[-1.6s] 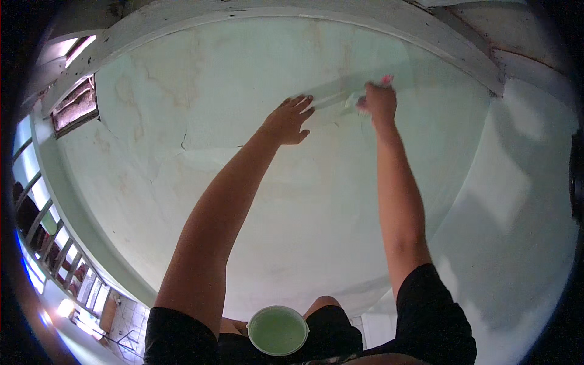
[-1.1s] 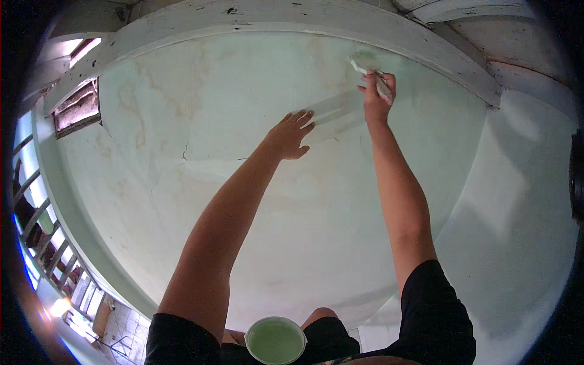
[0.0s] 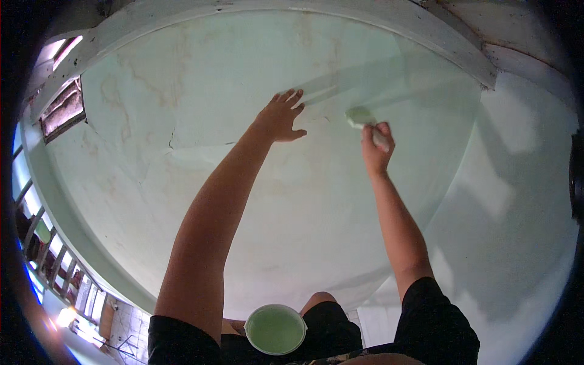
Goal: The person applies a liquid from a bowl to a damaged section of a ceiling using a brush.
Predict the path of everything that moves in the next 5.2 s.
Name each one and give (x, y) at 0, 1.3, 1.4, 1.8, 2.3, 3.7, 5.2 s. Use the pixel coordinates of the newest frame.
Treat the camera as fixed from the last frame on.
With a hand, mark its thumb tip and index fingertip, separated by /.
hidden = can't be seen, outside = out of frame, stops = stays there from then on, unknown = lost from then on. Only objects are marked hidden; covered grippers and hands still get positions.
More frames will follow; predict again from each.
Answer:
paint brush with white and pink handle: (369, 128) (375, 38) (371, 44) (358, 47) (359, 44) (362, 115) (348, 169)
left hand: (305, 131)/(302, 102) (303, 129)/(301, 101) (304, 129)/(302, 101) (304, 130)/(302, 102) (305, 129)/(303, 102) (297, 121)/(303, 97) (308, 125)/(301, 96)
right hand: (369, 117)/(375, 123) (370, 32)/(374, 36) (367, 38)/(374, 42) (354, 48)/(361, 52) (356, 43)/(363, 47) (354, 117)/(359, 120) (347, 167)/(349, 168)

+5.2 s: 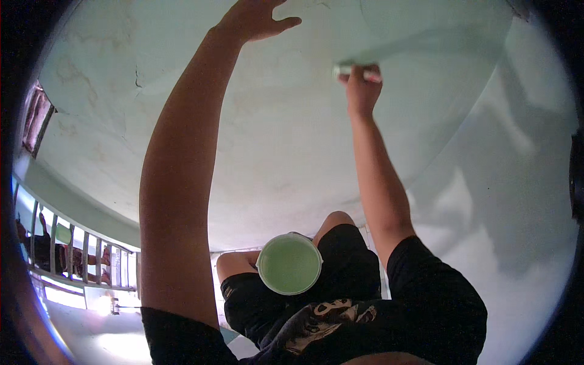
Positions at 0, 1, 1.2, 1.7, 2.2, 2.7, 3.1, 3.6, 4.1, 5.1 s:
paint brush with white and pink handle: (354, 72) (368, 2) outside outside outside outside outside (355, 50) (354, 112) (344, 206)
left hand: (295, 21)/outside (300, 30)/outside (302, 34)/(294, 2) (315, 29)/outside (302, 34)/(293, 3) (298, 33)/(289, 3) (296, 36)/(288, 4) (288, 37)/(283, 1) (297, 36)/outside (287, 185)/(287, 177)
right hand: (353, 69)/(356, 70) outside outside outside outside outside outside (353, 51)/(358, 55) outside (343, 207)/(346, 208)

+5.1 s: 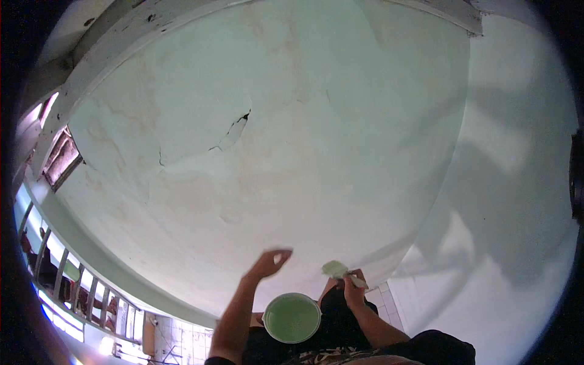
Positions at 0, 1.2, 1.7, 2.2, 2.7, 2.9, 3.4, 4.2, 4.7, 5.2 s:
paint brush with white and pink handle: (344, 274) (323, 286) (301, 312) (294, 321) (295, 323) (293, 316) (291, 323) (288, 327) stops
left hand: (285, 258)/(285, 251) (270, 287)/(282, 296) (262, 287)/(281, 292) (266, 289)/(281, 293) (268, 288)/(281, 294) (267, 287)/(280, 293) (250, 304)/(266, 304) (255, 316)/(265, 311) stops
right hand: (343, 275)/(346, 275) (335, 289)/(336, 284) (303, 314)/(300, 307) (296, 323)/(294, 321) (299, 326)/(295, 323) (296, 322)/(291, 316) (293, 328)/(291, 321) (288, 328)/(285, 326) (290, 330)/(287, 327) (286, 335)/(283, 329)

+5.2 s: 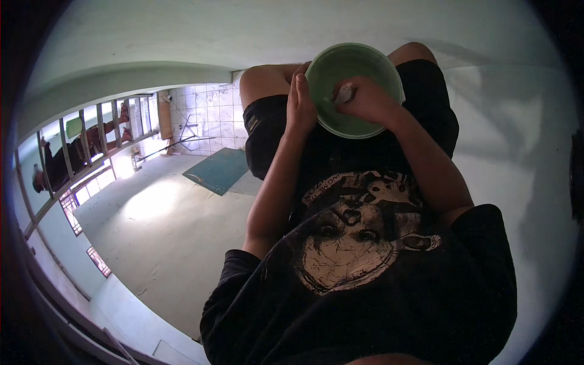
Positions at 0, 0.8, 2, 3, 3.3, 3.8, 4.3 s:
paint brush with white and pink handle: (340, 96) (354, 85) (398, 58) hidden hidden hidden hidden
left hand: (300, 72)/(312, 63) (290, 74)/(306, 65) outside unknown
right hand: (340, 108)/(336, 96) (356, 93)/(356, 83) (413, 55)/(413, 51) unknown

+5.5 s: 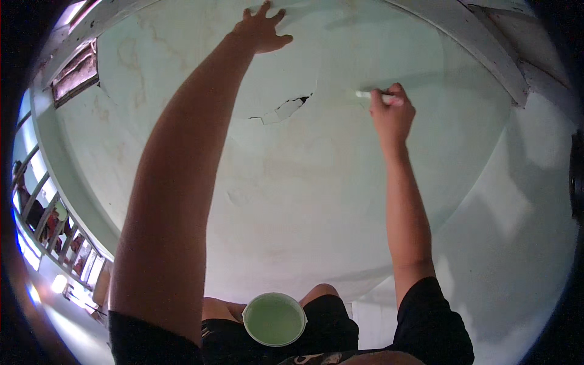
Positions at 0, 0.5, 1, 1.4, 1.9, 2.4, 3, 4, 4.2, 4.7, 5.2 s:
paint brush with white and pink handle: (376, 96) (387, 21) (367, 114) (401, 36) (389, 70) (363, 133) (384, 65) (383, 107) (370, 117) (350, 151) (351, 176)
right hand: (375, 90)/(383, 96) (397, 3)/(400, 7) (368, 103)/(375, 110) (385, 27)/(391, 34) (385, 67)/(392, 76) (362, 127)/(369, 135) (379, 64)/(386, 70) (378, 102)/(385, 113) (364, 121)/(372, 128) (354, 144)/(359, 149) (347, 178)/(351, 186)

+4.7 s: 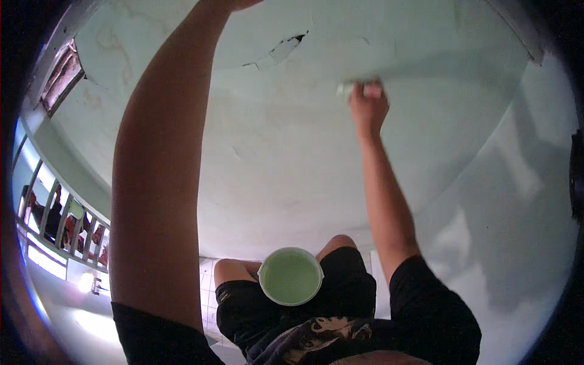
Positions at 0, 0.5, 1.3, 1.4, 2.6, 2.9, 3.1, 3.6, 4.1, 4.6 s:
paint brush with white and pink handle: (357, 89) (360, 118) (357, 135) (354, 144) (358, 125) (356, 123) (342, 170) (390, 46) (361, 96) (390, 2)
right hand: (361, 82)/(366, 87) (356, 120)/(361, 128) (352, 138)/(357, 145) (350, 146)/(354, 152) (352, 121)/(355, 124) (349, 128)/(354, 134) (340, 167)/(344, 170) (385, 45)/(388, 52) (362, 90)/(365, 96) (388, 3)/(392, 10)

